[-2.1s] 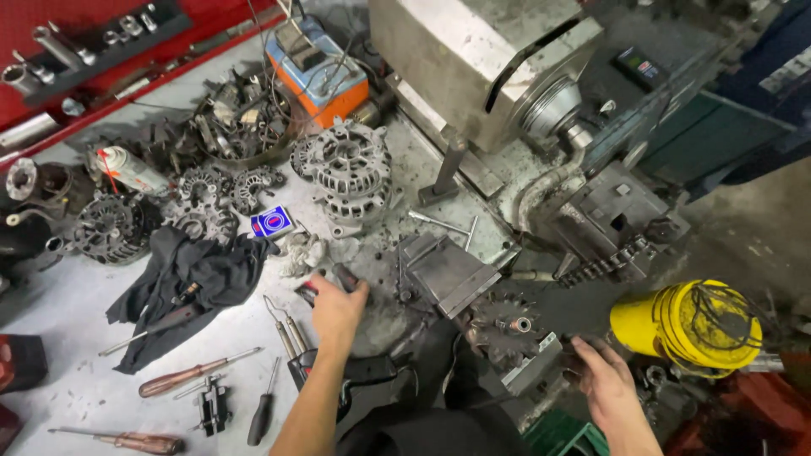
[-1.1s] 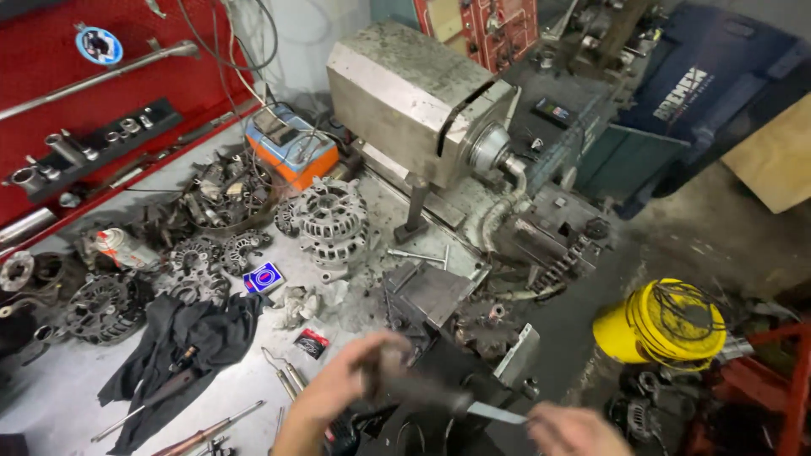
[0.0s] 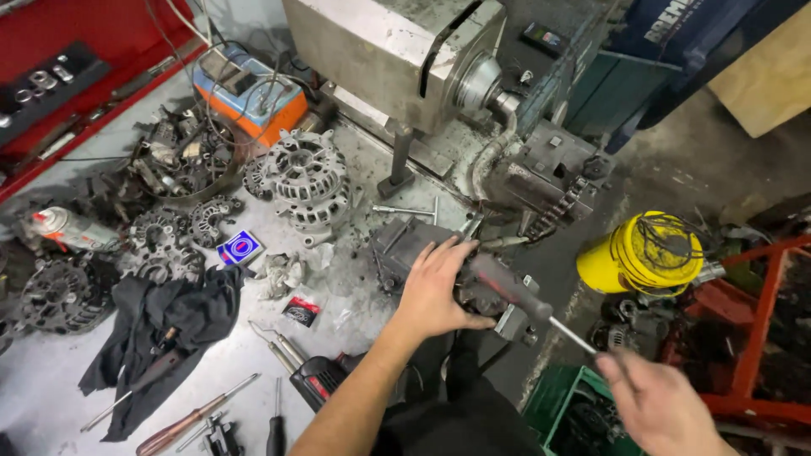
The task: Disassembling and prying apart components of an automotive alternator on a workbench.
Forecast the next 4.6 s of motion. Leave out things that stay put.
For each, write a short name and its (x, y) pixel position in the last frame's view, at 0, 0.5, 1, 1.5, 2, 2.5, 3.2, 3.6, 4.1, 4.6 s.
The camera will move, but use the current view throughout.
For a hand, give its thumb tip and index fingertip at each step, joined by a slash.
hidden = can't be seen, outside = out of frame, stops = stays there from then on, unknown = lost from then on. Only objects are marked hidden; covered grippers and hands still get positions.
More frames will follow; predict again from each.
large screwdriver with red and black handle: (542, 314) (542, 301) (552, 291) (542, 288) (398, 235) (299, 254) (345, 219) (402, 175) stops
hammer with dark handle: (399, 162) (399, 162) (399, 162) (399, 162) (399, 162) (364, 111) (538, 124) (553, 120) (530, 143) (564, 110)
left hand: (488, 326)/(473, 244) (486, 321)/(470, 240) (486, 316)/(467, 237) (482, 316)/(460, 236) (440, 309)/(432, 281) (333, 298)/(330, 305) (439, 270)/(392, 219) (505, 266)/(476, 194) stops
right hand: (614, 371)/(617, 360) (606, 355)/(614, 357) (599, 343)/(610, 351) (607, 350)/(599, 341) (530, 274)/(532, 260) (358, 114)/(370, 88) (597, 67)/(585, 110) (586, 80)/(584, 89) (547, 80)/(553, 89) (572, 43)/(574, 51)

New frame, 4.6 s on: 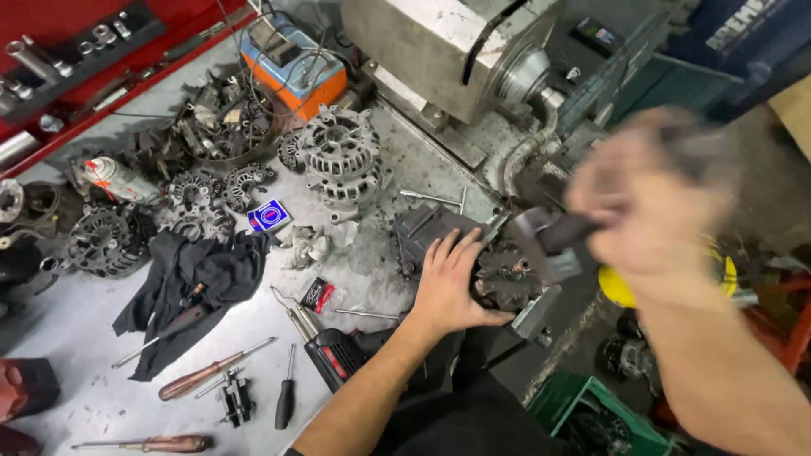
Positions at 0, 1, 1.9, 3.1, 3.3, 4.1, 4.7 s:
hammer with dark handle: (583, 228) (562, 245) (596, 293) (590, 292) (592, 304) (585, 302) (605, 287)
left hand: (505, 321)/(481, 240) (502, 324)/(477, 246) (510, 325)/(501, 219) (508, 323)/(502, 239) (510, 325)/(505, 241) (508, 322)/(502, 240) (505, 321)/(500, 236)
right hand: (603, 134)/(604, 141) (591, 200)/(592, 221) (581, 338)/(589, 349) (578, 336)/(589, 343) (586, 347)/(608, 359) (591, 356)/(604, 359) (586, 337)/(596, 345)

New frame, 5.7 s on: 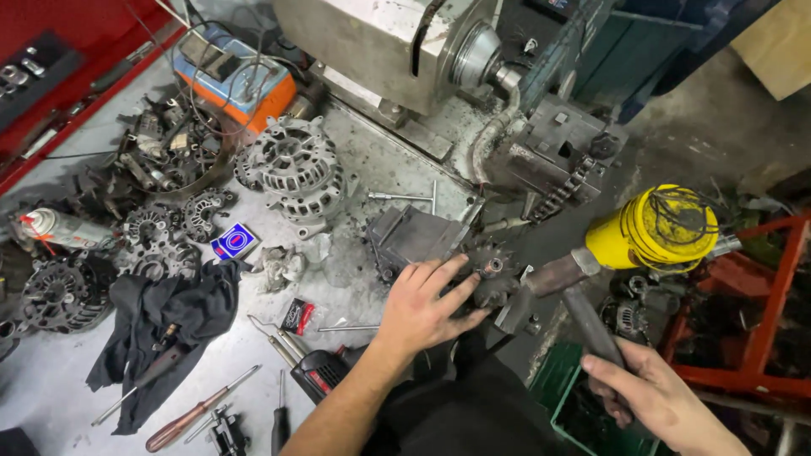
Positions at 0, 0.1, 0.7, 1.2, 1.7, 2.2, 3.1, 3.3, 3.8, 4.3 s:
hammer with dark handle: (587, 317) (588, 308) (587, 263) (559, 249) (565, 215) (572, 179) (483, 192) (486, 189) (481, 191) (485, 202)
small black-handled screwdriver: (280, 410) (280, 410) (280, 410) (280, 410) (280, 410) (275, 366) (349, 312) (359, 303) (360, 294) (369, 293)
alternator rotor with fan blades: (485, 275) (487, 268) (451, 263) (338, 227) stops
left hand: (481, 311)/(476, 277) (482, 304)/(475, 271) (449, 322)/(442, 291) (386, 347)/(373, 316) (319, 344)/(308, 339) (282, 375)/(263, 379) (349, 334)/(347, 301) (360, 327)/(354, 292) (361, 321)/(357, 289) (364, 330)/(370, 296)
right hand: (584, 356)/(595, 374) (587, 348)/(597, 362) (587, 303)/(587, 307) (566, 290)/(573, 291) (572, 254)/(571, 250) (573, 233)/(567, 214) (489, 219)/(497, 225) (493, 217)/(500, 221) (491, 219)/(499, 224) (491, 227)/(499, 234)

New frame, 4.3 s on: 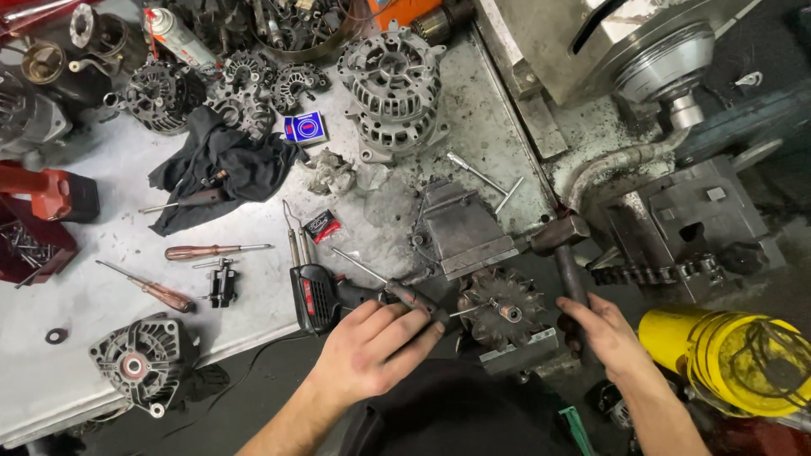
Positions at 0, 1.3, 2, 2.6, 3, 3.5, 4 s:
hammer with dark handle: (570, 275) (558, 284) (566, 294) (577, 310) (578, 316) (587, 298) (554, 175)
small black-handled screwdriver: (437, 319) (449, 294) (460, 291) (468, 288) (463, 297) (455, 301) (437, 306)
left hand: (412, 348)/(438, 324) (426, 329)/(446, 304) (452, 295)/(452, 288) (431, 316)/(460, 291) (433, 327)/(461, 301) (436, 324)/(451, 311) (435, 322)/(423, 306)
right hand: (563, 302)/(565, 312) (554, 306)/(554, 317) (564, 316)/(560, 322) (576, 328)/(567, 332) (575, 333)/(565, 333) (586, 326)/(589, 326) (568, 206)/(584, 195)

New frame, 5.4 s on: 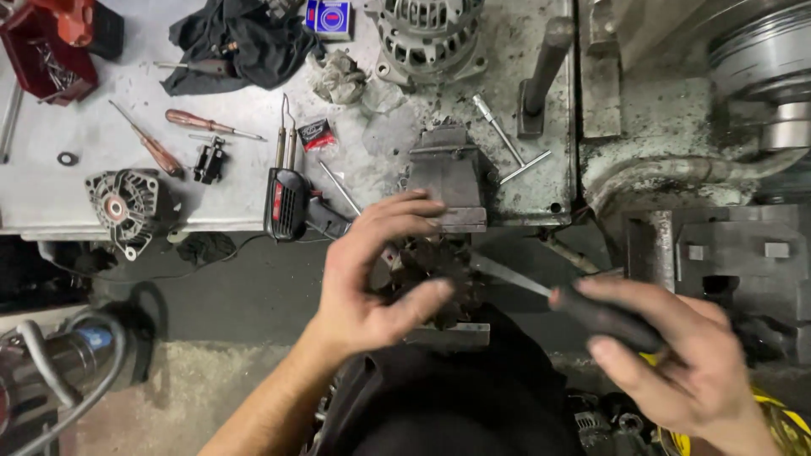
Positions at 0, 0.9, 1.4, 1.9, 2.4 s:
small black-handled screwdriver: (564, 300) (519, 336) (524, 335) (537, 303) (548, 146)
alternator rotor with fan blades: (433, 276) (430, 297) (436, 300) (440, 300) (453, 303)
left hand: (438, 290)/(428, 234) (448, 345)/(433, 264) (452, 348)/(438, 269) (455, 351)/(445, 270) (442, 363)/(427, 262)
right hand: (595, 344)/(596, 282) (573, 391)/(536, 355) (570, 369)/(540, 345) (566, 327)/(554, 299) (554, 180)/(569, 144)

